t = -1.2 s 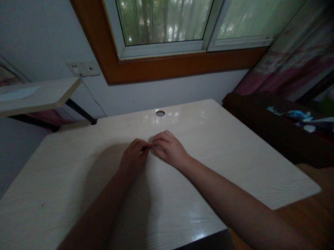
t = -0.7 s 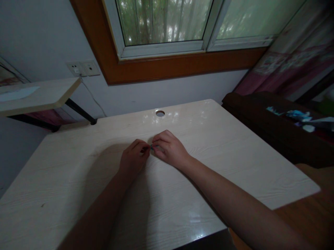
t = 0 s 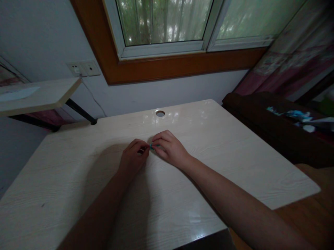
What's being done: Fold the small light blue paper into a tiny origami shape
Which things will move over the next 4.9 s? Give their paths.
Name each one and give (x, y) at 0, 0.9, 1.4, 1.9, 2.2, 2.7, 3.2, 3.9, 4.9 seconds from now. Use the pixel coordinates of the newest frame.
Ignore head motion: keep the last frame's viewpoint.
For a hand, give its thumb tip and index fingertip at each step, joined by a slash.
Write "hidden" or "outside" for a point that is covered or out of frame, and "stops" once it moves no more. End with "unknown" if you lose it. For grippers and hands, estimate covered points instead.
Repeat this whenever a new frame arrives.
left hand: (148, 148)/(149, 148) (142, 144)/(142, 142) (148, 151)/(151, 148) (149, 152)/(152, 150) stops
right hand: (154, 148)/(152, 147) (158, 142)/(157, 144) (154, 145)/(156, 147) (154, 145)/(155, 146) (155, 146)/(153, 145) (154, 148)/(152, 149) stops

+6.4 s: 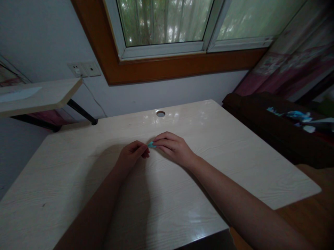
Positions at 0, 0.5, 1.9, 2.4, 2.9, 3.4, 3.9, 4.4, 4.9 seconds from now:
right hand: (158, 147)/(152, 146) (160, 143)/(153, 138) (155, 146)/(154, 145) (154, 148)/(153, 143) (155, 146)/(154, 146) (155, 144)/(155, 145) (154, 146)/(155, 147) (154, 146)/(160, 143) (154, 148)/(152, 148)

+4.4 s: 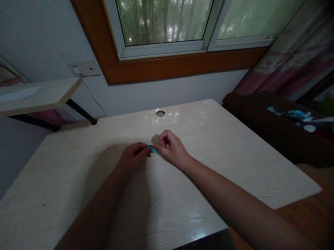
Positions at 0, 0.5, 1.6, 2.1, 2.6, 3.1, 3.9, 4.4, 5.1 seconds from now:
left hand: (149, 149)/(151, 151) (148, 148)/(151, 149) (147, 147)/(151, 148) (149, 150)/(152, 152) (155, 157)/(152, 150) (152, 154)/(152, 151) stops
right hand: (153, 146)/(160, 143) (154, 148)/(152, 148) (154, 148)/(151, 147) (154, 149)/(151, 149) (154, 148)/(152, 148) (154, 147)/(152, 147) (154, 146)/(153, 147) (154, 146)/(153, 147) (156, 149)/(155, 149)

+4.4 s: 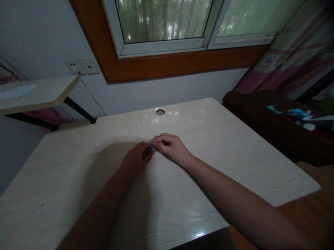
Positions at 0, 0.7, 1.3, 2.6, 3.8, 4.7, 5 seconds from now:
left hand: (152, 153)/(152, 150) (151, 153)/(152, 148) (150, 150)/(153, 148) (151, 150)/(149, 147) (147, 147)/(149, 145) (149, 148)/(148, 149) (150, 148)/(146, 146)
right hand: (154, 145)/(153, 145) (155, 148)/(155, 148) (156, 150)/(155, 150) (153, 151)/(153, 149) (155, 150)/(154, 150) (153, 152)/(152, 151) (153, 153)/(152, 151)

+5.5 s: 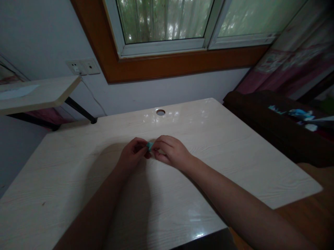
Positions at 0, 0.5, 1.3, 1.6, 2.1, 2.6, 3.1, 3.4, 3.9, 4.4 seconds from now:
left hand: (149, 148)/(148, 145) (150, 149)/(149, 139) (149, 148)/(146, 144) (149, 149)/(146, 144) (149, 150)/(149, 144) (148, 149)/(149, 143) (147, 148)/(148, 144) (148, 148)/(149, 144) (149, 148)/(149, 145) (149, 148)/(150, 150)
right hand: (154, 152)/(153, 150) (153, 152)/(153, 150) (152, 150)/(150, 143) (154, 148)/(152, 141) (156, 146)/(153, 139) (156, 147)/(152, 142) (154, 146)/(152, 144) stops

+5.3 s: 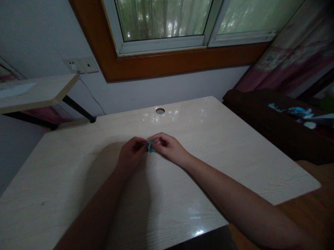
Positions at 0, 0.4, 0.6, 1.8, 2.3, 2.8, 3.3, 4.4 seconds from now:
right hand: (152, 146)/(150, 142) (152, 145)/(150, 140) (151, 145)/(151, 140) (155, 141)/(152, 138) (155, 141)/(153, 139) (155, 141)/(152, 138) (155, 140)/(153, 138) (153, 145)/(155, 140)

